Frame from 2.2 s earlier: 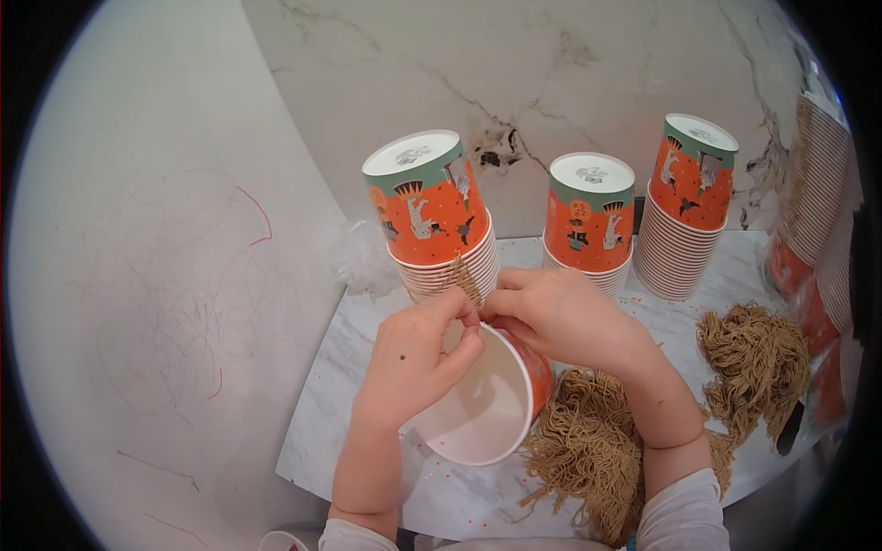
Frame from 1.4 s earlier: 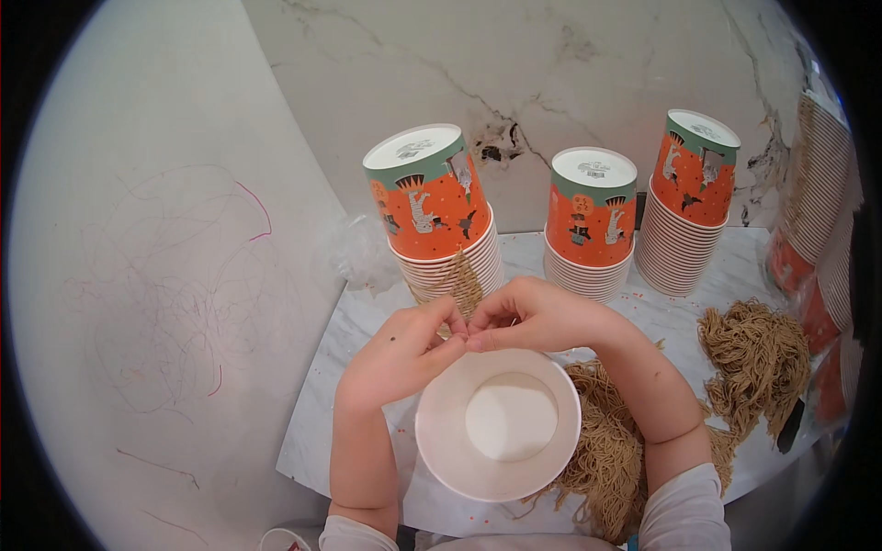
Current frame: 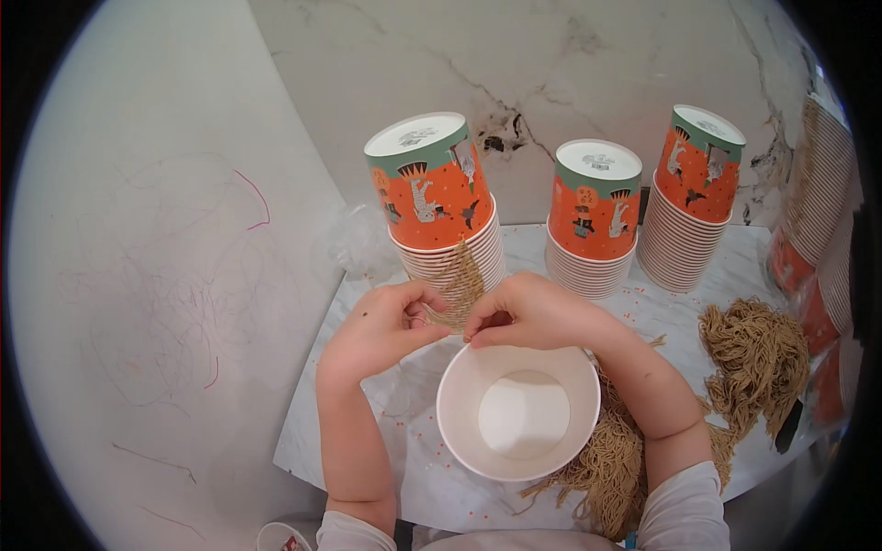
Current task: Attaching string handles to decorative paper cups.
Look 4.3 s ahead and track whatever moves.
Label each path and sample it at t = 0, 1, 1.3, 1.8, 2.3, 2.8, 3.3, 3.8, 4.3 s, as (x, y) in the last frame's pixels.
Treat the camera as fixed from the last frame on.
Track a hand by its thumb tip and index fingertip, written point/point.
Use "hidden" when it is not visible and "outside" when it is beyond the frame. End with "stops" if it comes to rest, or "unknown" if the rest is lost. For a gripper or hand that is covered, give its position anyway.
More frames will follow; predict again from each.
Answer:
orange Halloween paper cup: (520, 408) (516, 400) (517, 400) (515, 398) (516, 400) (517, 401) (517, 402) (505, 382) (507, 363)
piece of tan twine: (449, 325) (460, 317) (464, 313) (458, 328) (466, 328) (462, 318) (470, 305) (482, 286) (486, 271)
left hand: (445, 335)/(437, 313) (450, 327)/(447, 318) (454, 322)/(448, 319) (465, 316)/(449, 313) (463, 323)/(465, 321) (462, 297)/(460, 297) (466, 303)/(467, 296) (474, 273)/(473, 267) (481, 265)/(473, 257)
right hand: (481, 348)/(476, 341) (473, 307)/(471, 300) (477, 298)/(474, 292) (470, 311)/(465, 300) (486, 317)/(483, 314) (473, 326)/(483, 312) (479, 312)/(488, 305) (489, 281)/(494, 279) (494, 256)/(493, 259)

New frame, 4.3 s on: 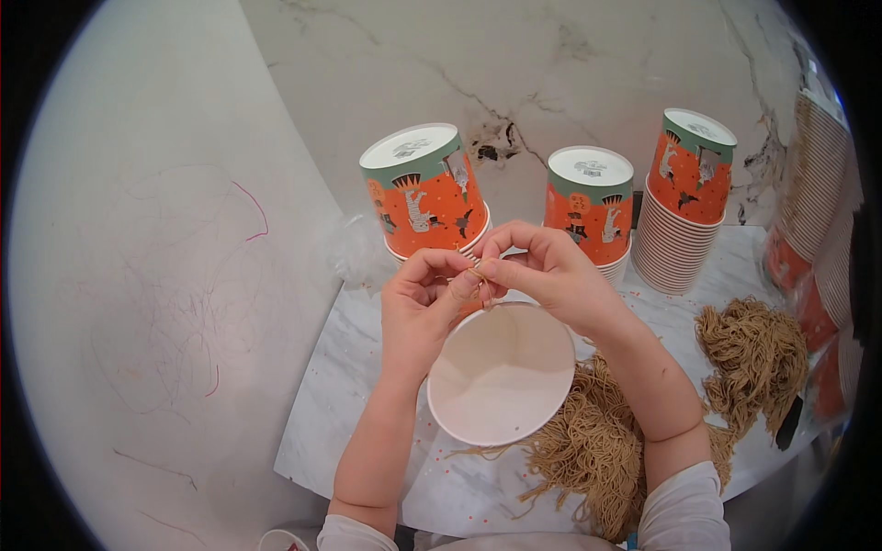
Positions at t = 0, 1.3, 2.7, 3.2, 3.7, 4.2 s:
orange Halloween paper cup: (502, 369) (514, 352) (494, 372) (494, 371) (501, 378) (494, 376)
piece of tan twine: (480, 280) (478, 282) (471, 297) (482, 304) (486, 325) (485, 329)
left hand: (474, 273)/(467, 265) (464, 280)/(463, 278) (447, 281)/(442, 285) (462, 285)/(457, 289) (469, 296)/(463, 301) (472, 290)/(473, 291)
right hand: (487, 265)/(486, 267) (484, 264)/(483, 268) (492, 295)/(496, 294) (505, 308)/(509, 301) (506, 310)/(508, 304) (479, 311)/(484, 302)

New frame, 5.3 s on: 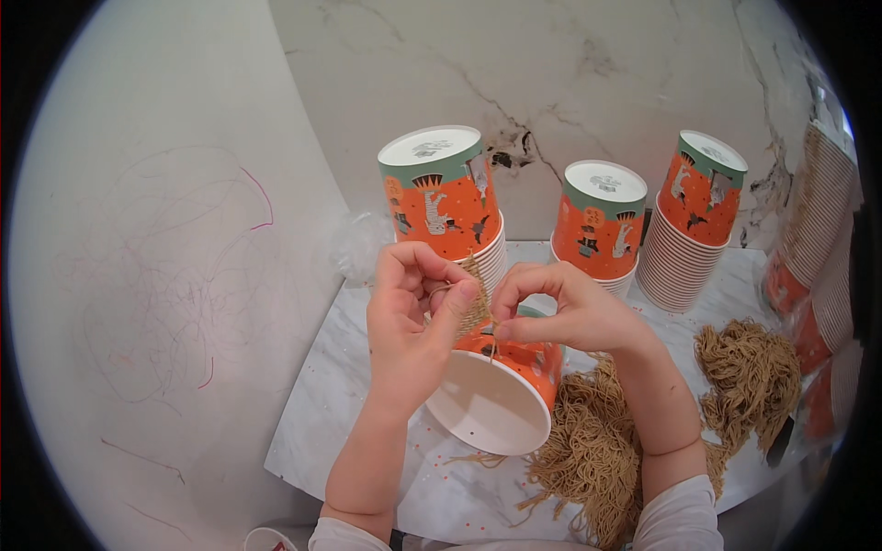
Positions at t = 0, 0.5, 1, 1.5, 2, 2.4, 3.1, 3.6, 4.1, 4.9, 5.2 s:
orange Halloween paper cup: (499, 382) (493, 390) (499, 420) (459, 418) (501, 369) (500, 361) stops
piece of tan twine: (489, 317) (468, 316) (470, 342) (458, 340) (451, 321) (465, 353) (503, 308) (523, 269) (494, 358) (481, 329) (562, 322)
left hand: (474, 286)/(441, 265) (434, 272)/(390, 271) (439, 300)/(384, 314) (443, 296)/(386, 312) (400, 365)/(388, 349) (412, 357)/(423, 335) (463, 334)/(472, 316) (452, 319)/(463, 304) (478, 325)/(473, 299) (475, 331)/(461, 301) (471, 388)/(470, 346)
right hand: (505, 331)/(507, 324) (506, 361)/(504, 356) (506, 376)/(500, 367) (476, 406)/(476, 360) (518, 301)/(512, 288) (515, 293)/(510, 277) (534, 292)/(529, 284) (586, 231)/(587, 224) (482, 309)/(464, 310) (499, 328)/(498, 320) (591, 219)/(591, 213)

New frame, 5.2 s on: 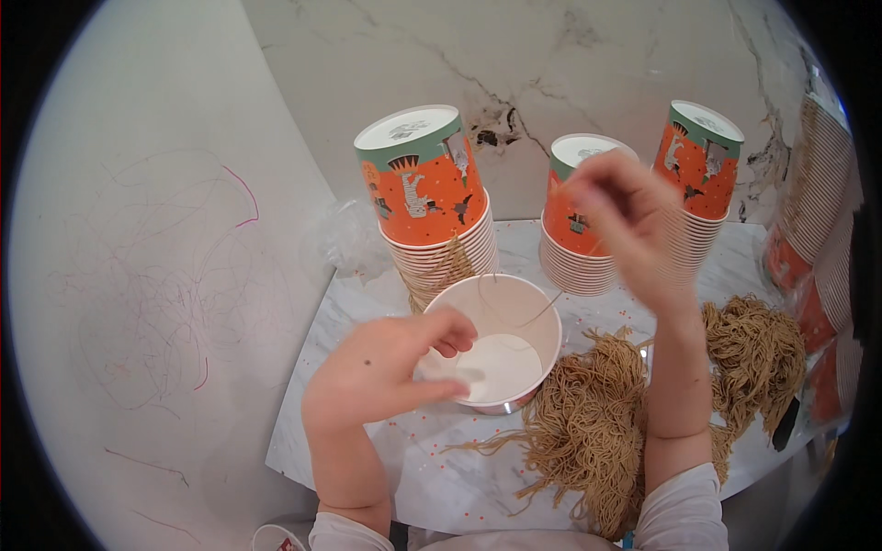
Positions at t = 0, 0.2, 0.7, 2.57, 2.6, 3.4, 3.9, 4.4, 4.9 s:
orange Halloween paper cup: (492, 346) (492, 346) (454, 379) (481, 351) (479, 351) (492, 344) (486, 373) (494, 391) (518, 400)
piece of tan twine: (551, 303) (619, 245) (604, 239) (488, 277) (487, 277) (496, 296) (488, 297) (481, 306) (478, 324)
left hand: (460, 375)/(457, 332) (455, 411)/(472, 371) (368, 368)/(377, 353) (454, 299)/(475, 267) (447, 290)/(475, 266) (472, 303)/(474, 301) (472, 296)/(471, 287) (471, 297)/(472, 290) (467, 320)/(473, 322)
right hand: (577, 193)/(577, 187) (680, 132)/(674, 130) (709, 125)/(704, 120) (507, 289)/(506, 274) (508, 287)/(506, 273) (522, 295)/(516, 283) (507, 295)/(496, 289) (493, 315)/(489, 298) (498, 331)/(489, 320)

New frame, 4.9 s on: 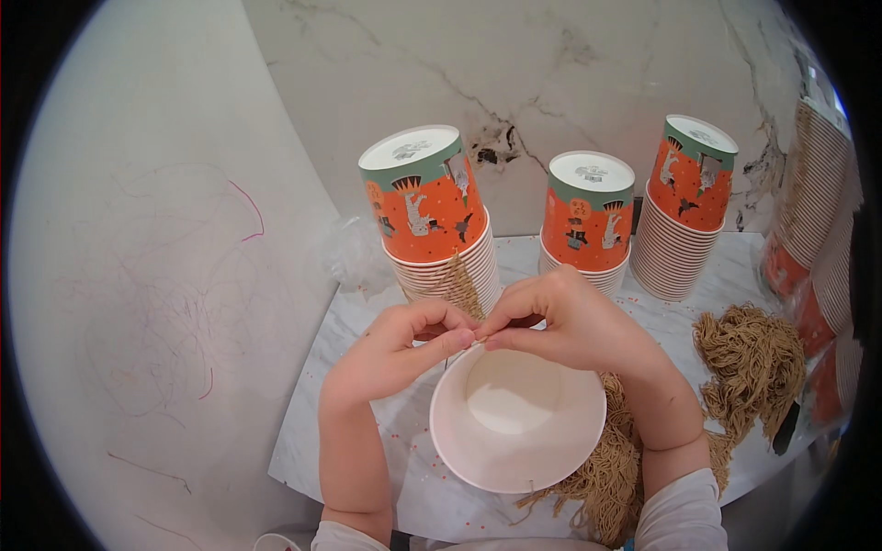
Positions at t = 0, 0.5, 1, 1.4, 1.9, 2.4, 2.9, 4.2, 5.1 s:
orange Halloween paper cup: (517, 410) (506, 408) (498, 386) stops
piece of tan twine: (478, 337) (466, 338) (441, 390) (450, 387) (454, 371) (454, 371) (454, 373) (463, 377) (471, 366)
left hand: (467, 334)/(473, 336) (450, 326)/(444, 327) (466, 303)/(458, 301) (462, 307)/(452, 303) (461, 304)/(456, 300) (462, 302)/(456, 297) (471, 310)/(475, 303) (462, 305)/(456, 303) (456, 293)/(457, 292)
right hand: (497, 345)/(488, 334) (493, 337)/(484, 331) (494, 319)/(487, 309) (482, 307)/(479, 301) (490, 292)/(487, 286) (481, 304)/(476, 297) (477, 292)/(477, 277) (476, 292)/(473, 284) (474, 315)/(474, 301)

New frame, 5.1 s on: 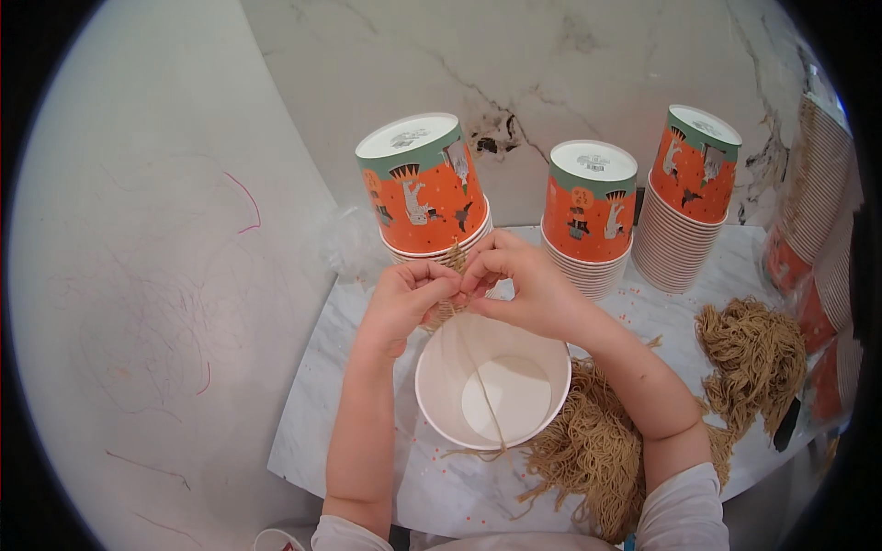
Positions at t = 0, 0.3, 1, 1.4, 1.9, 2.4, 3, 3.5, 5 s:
piece of tan twine: (471, 358) (474, 356) (477, 351) (479, 346) (478, 346) (476, 347) (473, 349) (473, 355) (442, 366)
left hand: (455, 283)/(457, 282) (455, 281)/(455, 280) (465, 272)/(461, 271) (468, 261)/(465, 257) (468, 261)/(462, 259) (462, 266)/(458, 260) (462, 284)/(469, 281) (454, 274)/(457, 281) (455, 289)/(451, 291)
right hand: (474, 306)/(474, 292) (470, 300)/(477, 287) (474, 275)/(481, 270) (480, 255)/(482, 255) (479, 260)/(481, 258) (481, 264)/(483, 258) (481, 268)/(475, 272) (469, 283)/(466, 271) (478, 284)/(474, 286)

